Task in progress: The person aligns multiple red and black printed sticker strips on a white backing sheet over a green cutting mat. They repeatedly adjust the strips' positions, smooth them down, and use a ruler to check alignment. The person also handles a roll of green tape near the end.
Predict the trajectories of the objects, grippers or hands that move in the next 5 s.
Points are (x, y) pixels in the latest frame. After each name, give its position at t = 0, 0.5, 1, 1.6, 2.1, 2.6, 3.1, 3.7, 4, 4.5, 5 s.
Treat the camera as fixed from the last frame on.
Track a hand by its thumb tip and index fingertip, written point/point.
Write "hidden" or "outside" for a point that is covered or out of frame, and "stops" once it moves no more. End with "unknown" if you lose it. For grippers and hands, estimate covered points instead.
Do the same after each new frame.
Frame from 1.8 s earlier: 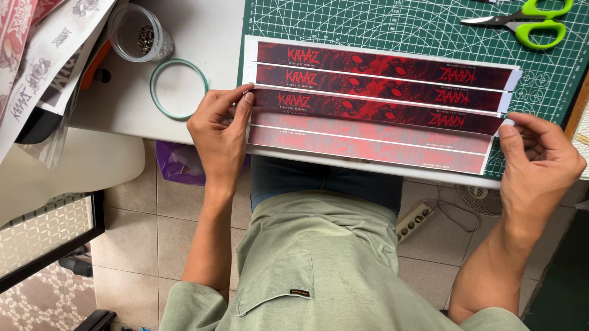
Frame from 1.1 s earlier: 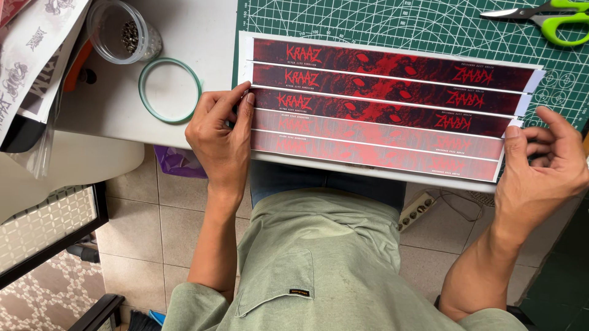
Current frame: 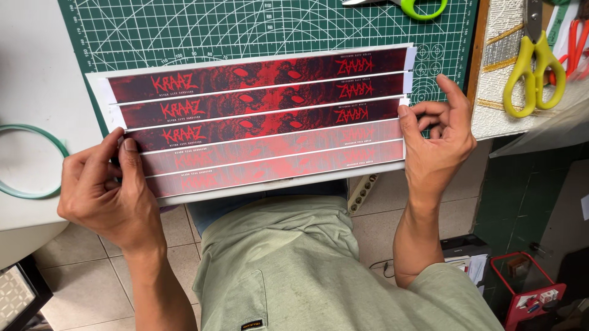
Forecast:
right hand: (401, 106)/(437, 81) (403, 105)/(442, 81) (402, 105)/(439, 79) (396, 109)/(426, 84) (394, 109)/(421, 86) (398, 111)/(424, 87) (408, 111)/(412, 105) (404, 105)/(414, 102) (402, 105)/(418, 92) (395, 107)/(421, 85) (400, 109)/(424, 89)

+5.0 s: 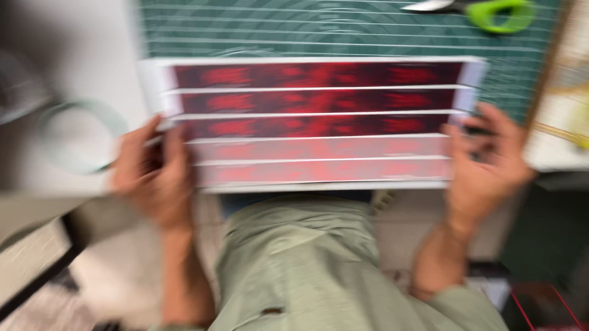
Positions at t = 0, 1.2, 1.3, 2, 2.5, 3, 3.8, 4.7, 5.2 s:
left hand: (176, 127)/(160, 115) (178, 122)/(162, 106) (178, 122)/(161, 106) (180, 124)/(160, 106) (168, 136)/(140, 112) (351, 209)/(322, 145) (357, 213)/(336, 136) stops
right hand: (450, 127)/(482, 110) (461, 131)/(465, 122) (462, 134)/(465, 125) (458, 130)/(465, 125) (451, 130)/(483, 110) stops

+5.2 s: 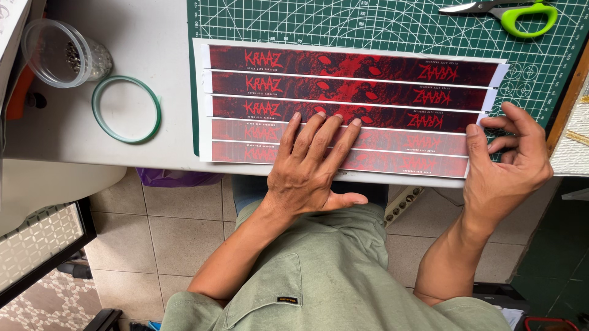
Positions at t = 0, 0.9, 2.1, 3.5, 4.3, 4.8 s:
left hand: (371, 201)/(356, 124) (371, 202)/(355, 125) (368, 206)/(353, 127) (213, 224)/(205, 161) (185, 196)/(173, 139) (192, 186)/(181, 129)
right hand: (472, 124)/(504, 107) (470, 126)/(503, 109) (503, 126)/(521, 114) (481, 131)/(506, 117) unknown

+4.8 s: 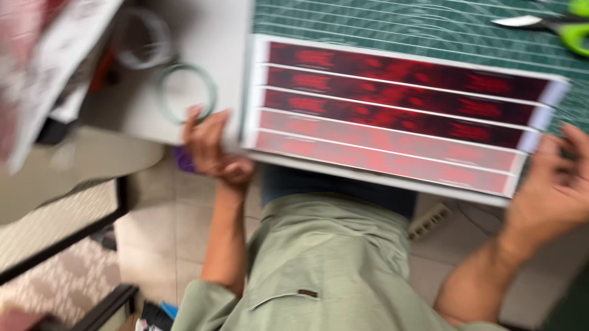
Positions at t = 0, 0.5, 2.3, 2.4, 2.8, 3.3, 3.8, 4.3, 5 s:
red and black printed strip: hidden hidden outside (362, 1) (418, 85) (526, 246) (405, 169) (376, 158) (374, 151)
left hand: (229, 165)/(225, 113) (237, 170)/(239, 107) outside unknown
right hand: (545, 144)/(562, 131) (552, 138)/(570, 128) (553, 155)/(567, 142) (560, 157)/(570, 141) outside outside/(583, 271) (577, 195)/(586, 192) (529, 183)/(543, 169) (503, 173)/(542, 159)

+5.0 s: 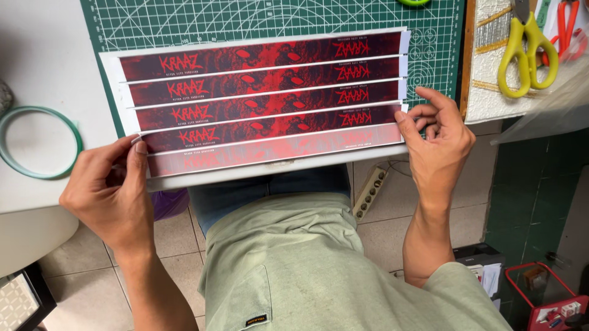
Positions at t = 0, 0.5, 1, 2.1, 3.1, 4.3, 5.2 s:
red and black printed strip: (278, 126) (277, 125) (278, 123) (279, 122) (286, 113) (284, 115) (284, 123)
left hand: (140, 139)/(130, 131) (140, 138)/(130, 130) (141, 136)/(131, 130) (143, 136)/(132, 130) (140, 127)/(125, 110) (139, 128)/(133, 123) (315, 186)/(290, 131)
right hand: (397, 111)/(420, 88) (397, 109)/(424, 84) (398, 108)/(427, 82) (402, 113)/(412, 104) (412, 107)/(415, 101) (403, 106)/(413, 95) (396, 105)/(406, 102)

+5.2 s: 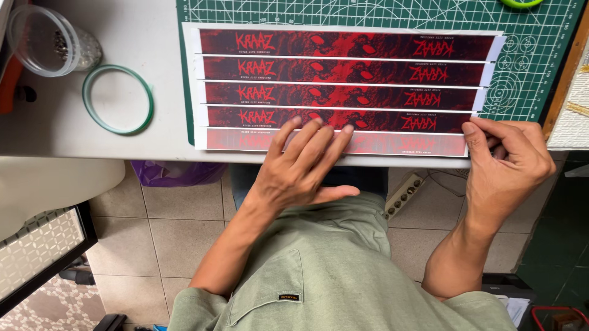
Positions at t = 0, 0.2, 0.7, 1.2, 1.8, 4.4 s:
left hand: (360, 190)/(346, 130) (361, 198)/(349, 124) (359, 201)/(350, 123) unknown
right hand: (464, 120)/(477, 119) (465, 121)/(478, 118) (465, 120)/(479, 114) (466, 122)/(480, 116) (470, 120)/(483, 117) outside

